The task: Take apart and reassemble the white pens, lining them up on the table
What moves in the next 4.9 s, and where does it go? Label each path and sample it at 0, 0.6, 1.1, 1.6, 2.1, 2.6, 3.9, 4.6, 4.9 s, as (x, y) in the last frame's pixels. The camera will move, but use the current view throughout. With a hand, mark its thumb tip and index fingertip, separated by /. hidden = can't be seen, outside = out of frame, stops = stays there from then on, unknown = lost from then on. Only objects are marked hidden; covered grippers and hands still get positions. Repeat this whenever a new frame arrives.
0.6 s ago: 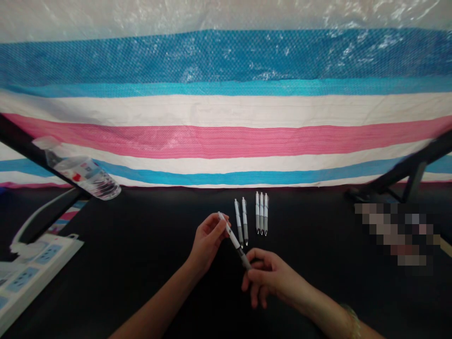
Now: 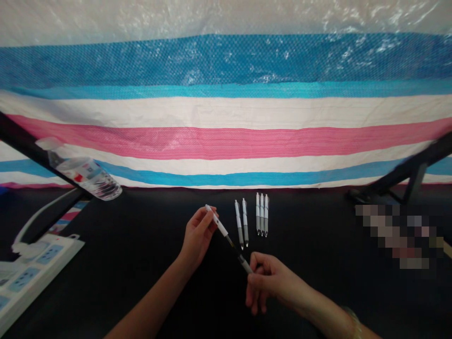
white pen with gray grip: (229, 239) (238, 245) (238, 246) (239, 250) (236, 244) (235, 243) (235, 249) (232, 244) (231, 243)
left hand: (214, 211)/(215, 210) (229, 223)/(227, 224) (233, 228)/(230, 230) (232, 229)/(231, 228) (228, 224)/(226, 224) (228, 223)/(226, 223) (237, 231)/(229, 213) (232, 225)/(224, 209) (231, 224)/(224, 209)
right hand: (245, 275)/(251, 273) (246, 274)/(254, 271) (246, 268)/(254, 268) (249, 258)/(242, 275) (246, 270)/(249, 271) (249, 260)/(246, 280) (245, 271)/(243, 276) stops

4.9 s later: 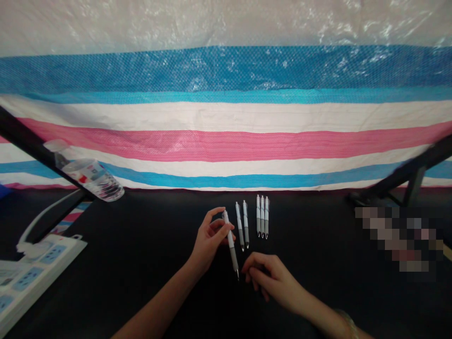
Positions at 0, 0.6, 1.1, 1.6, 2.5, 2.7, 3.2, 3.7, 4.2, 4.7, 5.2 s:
white pen with gray grip: (232, 244) (229, 234) (236, 226) (235, 226) (238, 225) stops
white pen with gray grip: (258, 217) (258, 217) (258, 217) (257, 225) (250, 242) (238, 244) (244, 250) (237, 248) stops
left hand: (232, 225)/(225, 211) (231, 225)/(222, 204) (234, 231)/(235, 218) (233, 231)/(236, 222) (238, 235)/(238, 235) (230, 227)/(233, 227) (232, 230)/(238, 238) (229, 224)/(235, 233) stops
right hand: (246, 273)/(243, 277) (246, 272)/(243, 276) (263, 250)/(251, 244) (256, 250)/(250, 250) (275, 242)/(275, 243) (250, 259)/(244, 269) (255, 270)/(249, 265) (246, 263)/(247, 278) (248, 260)/(248, 272) (247, 264)/(250, 271) (249, 272)/(250, 270)

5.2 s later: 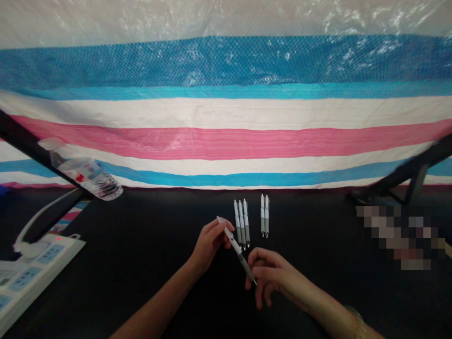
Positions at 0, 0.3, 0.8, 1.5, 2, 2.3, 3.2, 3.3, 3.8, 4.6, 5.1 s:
white pen with gray grip: (237, 250) (237, 249) (228, 241) (237, 251) (238, 250) (237, 249) (236, 248) (236, 247) (236, 241) (235, 249) (232, 244)
left hand: (227, 221)/(232, 231) (225, 220)/(230, 228) (209, 212)/(216, 218) (233, 236)/(240, 247) (230, 235)/(238, 243) (229, 234)/(237, 242) (229, 232)/(235, 241) (228, 232)/(235, 241) (238, 235)/(240, 224) (238, 232)/(232, 211) (236, 230)/(228, 210)
right hand: (249, 272)/(250, 269) (246, 281)/(248, 272) (245, 289)/(249, 276) (248, 271)/(249, 275) (249, 261)/(252, 271) (246, 272)/(252, 272) (247, 265)/(249, 278) (248, 263)/(251, 280) (250, 256)/(249, 270) (250, 268)/(242, 269) (249, 268)/(243, 270)

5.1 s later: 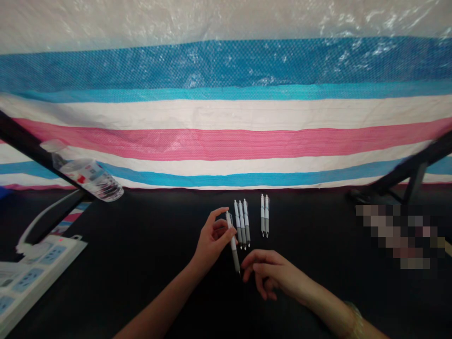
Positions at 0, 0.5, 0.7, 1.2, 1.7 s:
white pen with gray grip: (233, 244) (231, 240) (229, 234) (234, 228) (232, 228)
left hand: (237, 229)/(228, 210) (233, 226)/(226, 209) (230, 224)/(222, 204) (227, 223)/(220, 205) (240, 243)/(239, 217)
right hand: (250, 268)/(244, 269) (249, 268)/(244, 270) (249, 268)/(244, 270) (249, 268)/(244, 269) (268, 240)/(254, 226)

